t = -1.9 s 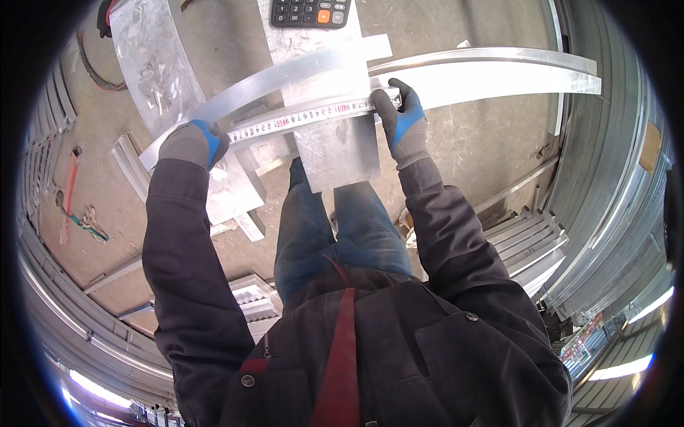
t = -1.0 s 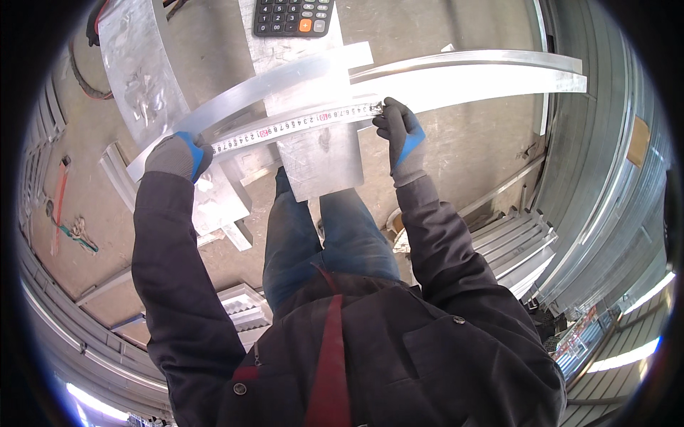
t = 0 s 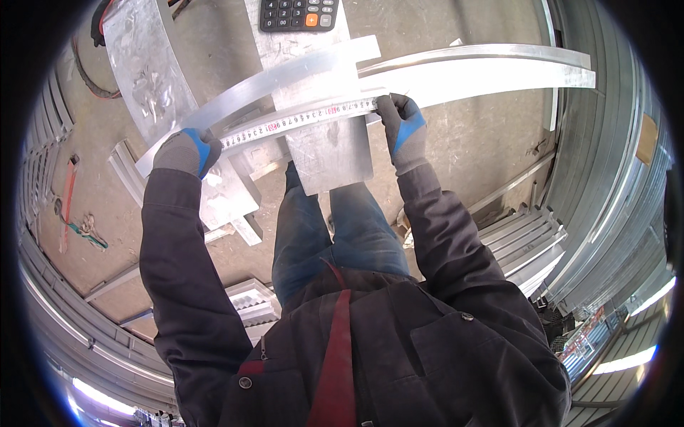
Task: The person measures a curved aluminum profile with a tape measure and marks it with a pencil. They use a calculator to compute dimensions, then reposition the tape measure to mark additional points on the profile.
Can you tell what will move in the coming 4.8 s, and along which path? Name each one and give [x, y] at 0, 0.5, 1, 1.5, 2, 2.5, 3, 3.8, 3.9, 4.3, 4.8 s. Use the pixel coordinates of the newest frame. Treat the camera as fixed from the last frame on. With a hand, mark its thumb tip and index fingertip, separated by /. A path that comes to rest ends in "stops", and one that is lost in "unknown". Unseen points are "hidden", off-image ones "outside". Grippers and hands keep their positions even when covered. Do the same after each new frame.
blue tape measure with white blade: [294, 121] [294, 120] [293, 120] [293, 120] [293, 120] [305, 178] [293, 169] [299, 170] [298, 171] [286, 170] [255, 178]
wooden pencil: hidden hidden hidden hidden hidden [402, 76] [382, 70] [382, 71] [380, 70] [312, 106] [269, 128]
left hand: [215, 146]/[206, 149] [216, 145]/[205, 146] [215, 144]/[206, 143] [214, 144]/[205, 144] [216, 144]/[207, 146] [236, 179]/[229, 181] [237, 183]/[232, 185] [242, 182]/[232, 190] [242, 181]/[232, 188] [241, 180]/[235, 186] [233, 185]/[229, 165]
right hand: [382, 99]/[380, 103] [382, 97]/[381, 101] [380, 96]/[381, 102] [381, 96]/[381, 101] [383, 98]/[384, 101] [366, 102]/[384, 79] [333, 103]/[364, 81] [342, 99]/[364, 80] [344, 99]/[364, 80] [301, 144]/[298, 111] [266, 174]/[255, 134]

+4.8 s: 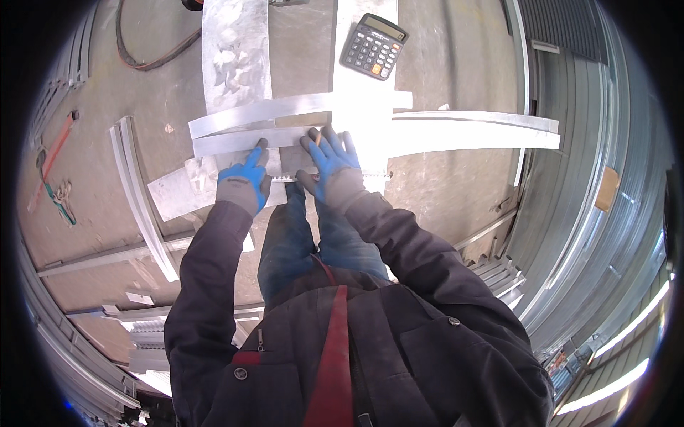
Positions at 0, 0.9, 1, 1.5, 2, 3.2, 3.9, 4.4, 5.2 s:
blue tape measure with white blade: [286, 178] [289, 179] [286, 178] [288, 177] [309, 170] [254, 180] [261, 182] [325, 163] [266, 177]
wooden pencil: [318, 138] [325, 134] [314, 134] [314, 136] [385, 125] [272, 141] [282, 139] hidden hidden
left hand: [265, 179]/[264, 161] [270, 181]/[262, 181] [270, 181]/[263, 181] [268, 181]/[264, 167] [264, 179]/[256, 177] [243, 188]/[236, 188] [246, 190]/[240, 188] [242, 190]/[235, 188] [225, 187]/[220, 192]
right hand: [303, 175]/[306, 139] [307, 170]/[308, 137] [302, 170]/[303, 137] [303, 170]/[301, 140] [366, 145]/[372, 125] [260, 182]/[258, 144] [273, 177]/[269, 141] [265, 163]/[277, 136] [315, 169]/[316, 149]

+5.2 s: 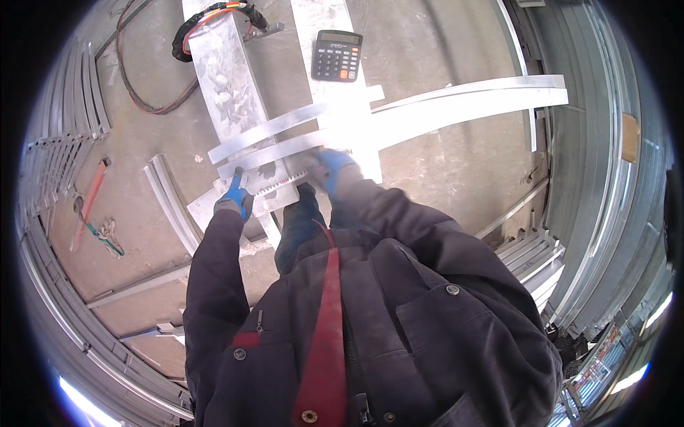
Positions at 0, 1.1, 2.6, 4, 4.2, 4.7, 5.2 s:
blue tape measure with white blade: [282, 184] [329, 141] [331, 141] [327, 145] [329, 145] [333, 146] [337, 147]
black desk calculator: [337, 57] [337, 57] [337, 57] [337, 57] [337, 57] [336, 57] [359, 66]
left hand: [249, 198]/[247, 202] [277, 157]/[272, 162] [282, 150]/[267, 156] [285, 151]/[273, 154] [284, 152]/[273, 155] [284, 154]/[273, 159] [293, 162]/[283, 171]
right hand: [315, 169]/[315, 153] [386, 129]/[389, 126] [389, 121]/[394, 116] [383, 67]/[389, 64] [372, 47]/[376, 44] [359, 39]/[357, 43] [396, 43]/[383, 51]

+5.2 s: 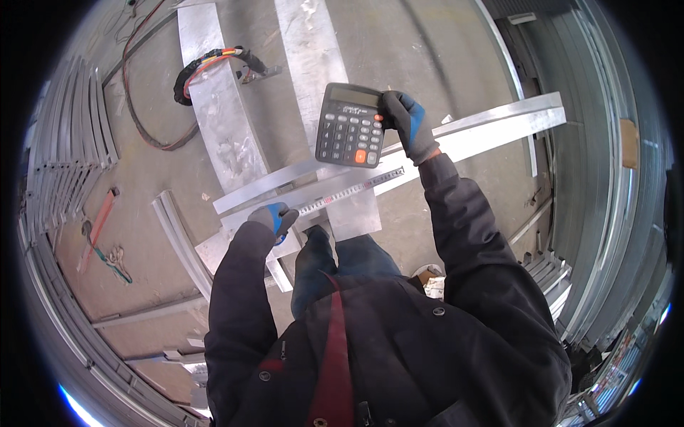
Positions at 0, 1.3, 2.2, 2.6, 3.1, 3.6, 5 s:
blue tape measure with white blade: [337, 196] [262, 313] [265, 334] [261, 336] [256, 346] [254, 347] [239, 343]
black desk calculator: [351, 126] [275, 304] [280, 326] [276, 329] [269, 333] [263, 339] [236, 325]
left hand: [295, 213]/[286, 221] [242, 294]/[265, 280] [243, 315]/[256, 271] [241, 313]/[249, 275] [235, 324]/[241, 284] [236, 324]/[241, 287] [208, 319]/[212, 283]
right hand: [388, 94]/[377, 101] [305, 240]/[300, 240] [279, 273]/[275, 263] [292, 286]/[275, 267] [289, 306]/[275, 278] [284, 298]/[276, 262] [304, 373]/[272, 363]

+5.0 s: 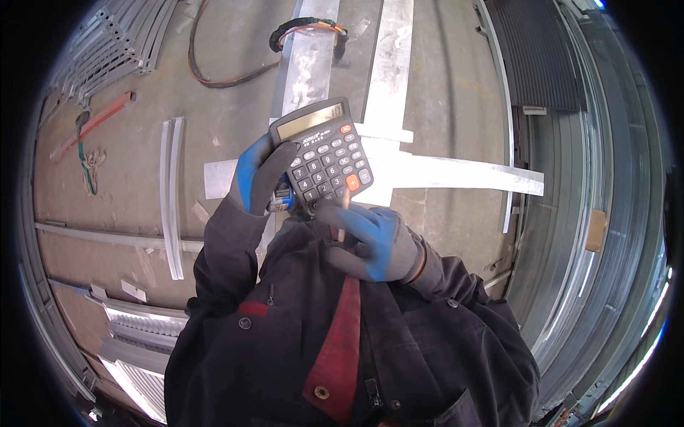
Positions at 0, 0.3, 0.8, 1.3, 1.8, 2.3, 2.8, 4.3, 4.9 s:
black desk calculator: [323, 156] [319, 161] [324, 165] [323, 168] [325, 161] [326, 163] [328, 165] stops
wooden pencil: [344, 213] [429, 174] [398, 185] [377, 191] [376, 204] [398, 182] [360, 203] [363, 198] hidden
left hand: [290, 144]/[302, 128] [282, 148]/[298, 131] [287, 156]/[301, 136] [294, 158]/[308, 137] [291, 150]/[303, 132] [292, 153]/[304, 133] [297, 157]/[309, 134] [295, 153]/[307, 136] [289, 156]/[305, 134]
right hand: [342, 251]/[327, 216] [415, 197]/[407, 166] [381, 213]/[378, 177] [372, 207]/[363, 173] [362, 236]/[354, 203] [382, 209]/[375, 180] [351, 237]/[341, 202] [356, 223]/[349, 191] [382, 189]/[364, 189]

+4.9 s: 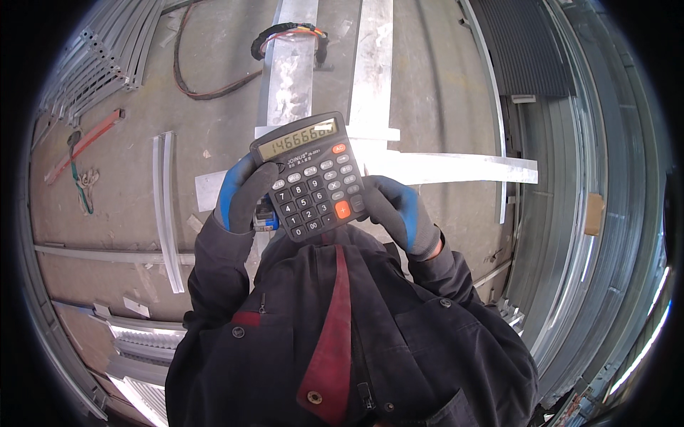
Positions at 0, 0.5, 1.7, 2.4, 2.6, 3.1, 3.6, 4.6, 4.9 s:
black desk calculator: [310, 176] [313, 181] [311, 170] [312, 168] [310, 166] [305, 160] [303, 164] [313, 175] [313, 174]
wooden pencil: hidden hidden [347, 209] [332, 219] [338, 219] [330, 220] hidden hidden hidden
left hand: [270, 166]/[286, 143] [272, 169]/[288, 148] [276, 160]/[288, 139] [277, 157]/[289, 141] [275, 157]/[286, 140] [269, 151]/[282, 134] [263, 154]/[278, 135] [281, 168]/[292, 145] [280, 164]/[292, 145]
right hand: [366, 192]/[349, 193] [372, 183]/[351, 180] [344, 249]/[328, 215] [332, 258]/[317, 223] [328, 257]/[315, 219] [333, 262]/[315, 232] [370, 183]/[355, 167] [343, 187]/[336, 176] [346, 187]/[339, 177]

